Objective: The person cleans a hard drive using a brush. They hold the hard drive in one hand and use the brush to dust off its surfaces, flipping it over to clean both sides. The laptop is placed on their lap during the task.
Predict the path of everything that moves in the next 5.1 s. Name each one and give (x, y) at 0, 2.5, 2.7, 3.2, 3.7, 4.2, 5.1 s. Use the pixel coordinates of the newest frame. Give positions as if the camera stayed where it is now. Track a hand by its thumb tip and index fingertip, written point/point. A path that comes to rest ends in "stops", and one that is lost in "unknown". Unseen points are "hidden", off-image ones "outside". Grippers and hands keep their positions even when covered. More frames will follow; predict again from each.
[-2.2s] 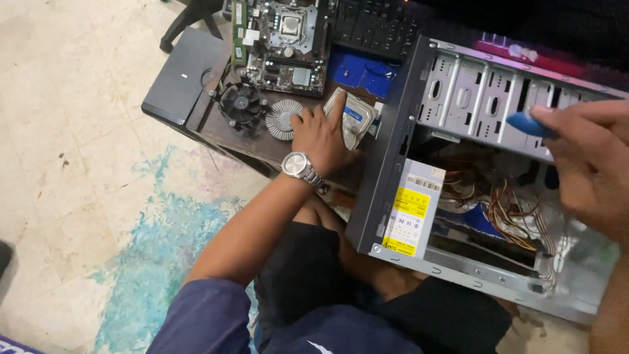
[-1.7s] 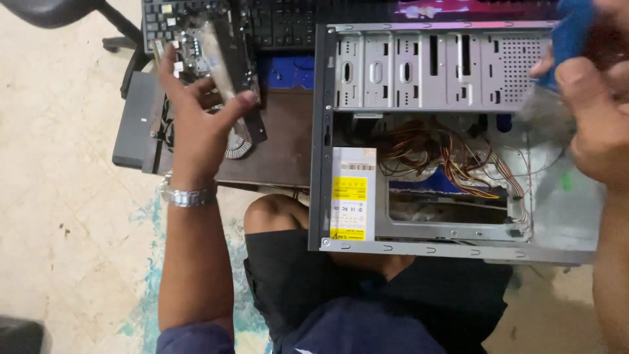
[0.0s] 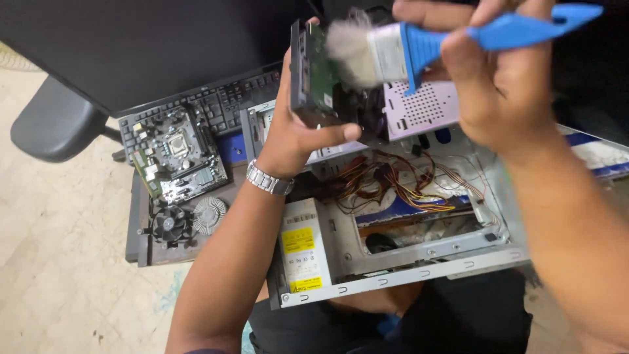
silver hard drive with blue label: (336, 87) (378, 199) (381, 205) (388, 218) (407, 179) (363, 153) (367, 156)
blue-handled paintbrush: (447, 44) (561, 118) (504, 121) (483, 161) (505, 176) (445, 182) (486, 139)
left hand: (357, 127)/(308, 26) (390, 252)/(392, 152) (388, 257)/(400, 161) (386, 255)/(392, 149) (419, 226)/(378, 134) (352, 209)/(384, 165) (344, 139)/(384, 148)
right hand: (442, 44)/(472, 28) (565, 106)/(540, 109) (494, 127)/(500, 119) (452, 160)/(447, 147) (480, 160)/(465, 160) (428, 158)/(400, 171) (466, 146)/(470, 131)

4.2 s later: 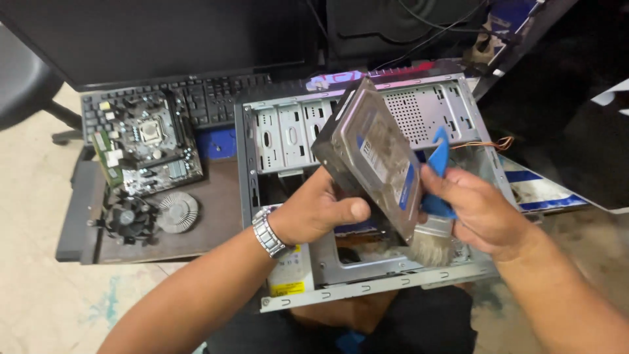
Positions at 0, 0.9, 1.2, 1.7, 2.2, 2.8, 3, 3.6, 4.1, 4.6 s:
silver hard drive with blue label: (371, 159) (372, 163) (375, 172) (375, 179) (376, 184) (404, 203) (391, 214) (404, 210) (395, 206) (395, 208)
blue-handled paintbrush: (436, 197) (476, 161) (472, 193) (477, 184) (469, 182) (542, 168) (519, 205) (543, 186) (468, 232) (499, 200)
left hand: (368, 209)/(393, 172) (357, 142)/(383, 159) (368, 150)/(386, 166) (371, 159)/(387, 168) (378, 163)/(394, 184) (418, 229)/(393, 183) (416, 232)/(380, 175) (381, 258)/(401, 173) (378, 248)/(396, 153) (377, 251)/(394, 160)
right hand: (424, 172)/(393, 183) (459, 165)/(462, 152) (461, 193)/(458, 175) (460, 186)/(461, 167) (451, 191)/(448, 170) (518, 165)/(523, 151) (502, 205)/(500, 185) (530, 186)/(531, 173) (468, 227)/(462, 212) (475, 196)/(483, 192)

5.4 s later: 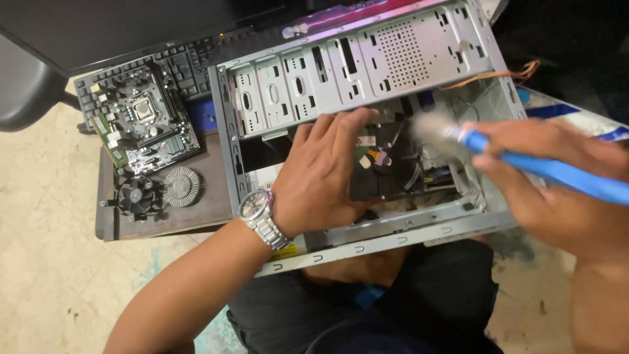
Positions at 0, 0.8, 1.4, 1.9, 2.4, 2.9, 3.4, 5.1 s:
silver hard drive with blue label: (378, 159) (367, 156) (370, 150) (381, 153) (385, 123) (342, 121) (351, 125) (375, 161)
blue-handled paintbrush: (506, 155) (488, 139) (509, 131) (454, 112) (492, 86) (499, 114) (522, 141) (536, 90)
left hand: (363, 203)/(373, 113) (333, 178)/(368, 117) (343, 192)/(360, 116) (371, 176)/(367, 124) (366, 184)/(362, 84) (352, 177)/(354, 79) (331, 129)/(376, 152) (359, 218)/(375, 125)
right hand: (467, 171)/(473, 160) (470, 137)/(461, 131) (475, 133)/(471, 134) (435, 131)/(410, 108) (453, 92)/(430, 81) (469, 113)/(445, 93) (496, 141)/(486, 125) (528, 88)/(520, 86)

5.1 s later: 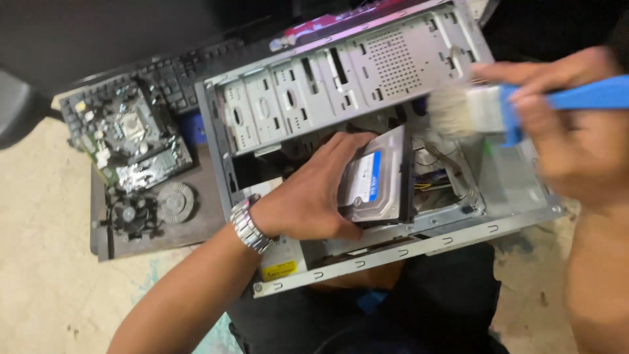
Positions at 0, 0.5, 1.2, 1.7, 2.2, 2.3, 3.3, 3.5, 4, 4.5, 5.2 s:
silver hard drive with blue label: (375, 179) (371, 181) (383, 184) (378, 187) (371, 182) (377, 183) (388, 172) (391, 165) (382, 171) (337, 169) (351, 171)
blue-handled paintbrush: (536, 106) (550, 157) (569, 143) (522, 172) (479, 150) (527, 137) (477, 133) (500, 126) (491, 134) (533, 129) (485, 139)
left hand: (363, 239)/(374, 142) (363, 238)/(377, 138) (369, 236)/(383, 134) (370, 230)/(380, 147) (373, 215)/(372, 127) (367, 216)/(382, 130) (380, 211)/(361, 136) (381, 200)/(351, 139) (353, 252)/(287, 75) (353, 234)/(338, 108) (367, 237)/(369, 108)
right hand: (527, 105)/(519, 101) (561, 140)/(550, 130) (594, 127)/(568, 146) (498, 163)/(502, 149) (461, 149)/(469, 140) (500, 127)/(510, 122) (449, 143)/(454, 168) (458, 139)/(449, 160) (459, 140)/(428, 147) (605, 110)/(509, 89) (444, 150)/(433, 111)

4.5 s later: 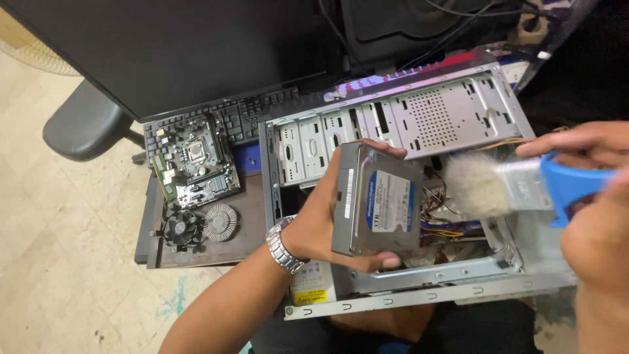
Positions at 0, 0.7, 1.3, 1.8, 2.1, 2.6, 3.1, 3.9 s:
silver hard drive with blue label: (379, 205) (390, 208) (411, 210) (397, 218) (362, 202) (354, 185) (362, 190) (351, 178)
blue-handled paintbrush: (560, 187) (514, 192) (542, 155) (540, 156) (500, 198) (505, 185) (515, 202) (505, 305)
left hand: (389, 262)/(384, 155) (401, 267)/(409, 156) (411, 268)/(419, 165) (402, 267)/(420, 175) (354, 209)/(392, 162) (339, 192)/(368, 168) (351, 200)/(379, 176) (365, 189)/(332, 136)
right hand: (620, 178)/(539, 149) (475, 198)/(466, 163) (486, 166)/(482, 141) (498, 151)/(504, 129) (462, 201)/(449, 185) (463, 197)/(450, 183) (470, 207)/(462, 176) (444, 293)/(424, 265)

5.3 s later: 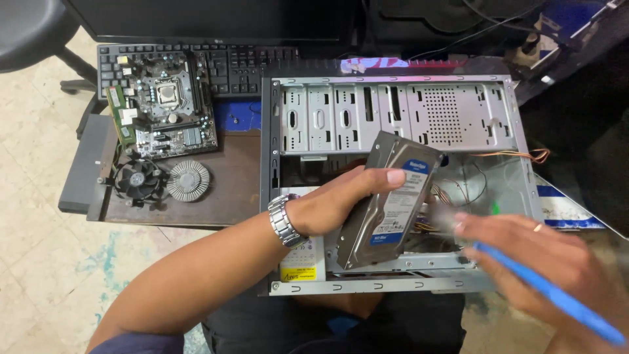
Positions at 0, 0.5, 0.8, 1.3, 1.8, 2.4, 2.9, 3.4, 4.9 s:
silver hard drive with blue label: (391, 203) (407, 196) (413, 214) (425, 216) (427, 207) (408, 189) (415, 173) (433, 189) (417, 194)
blue-handled paintbrush: (511, 265) (509, 220) (543, 204) (575, 180) (587, 251) (541, 235) (512, 232) (511, 226) (545, 224)
left hand: (400, 175)/(405, 211) (419, 240)/(424, 151) (415, 263)/(424, 161) (416, 272)/(432, 167) (422, 270)/(444, 168) (421, 217)/(423, 157) (409, 217)/(412, 116) (418, 251)/(418, 128) (435, 226)/(422, 150)
right hand: (468, 257)/(460, 233) (474, 211)/(468, 195) (516, 207)/(497, 182) (529, 181)/(521, 157) (553, 237)/(550, 207) (499, 221)/(495, 200) (480, 217)/(467, 196) (449, 266)/(482, 160) (499, 216)/(514, 192)

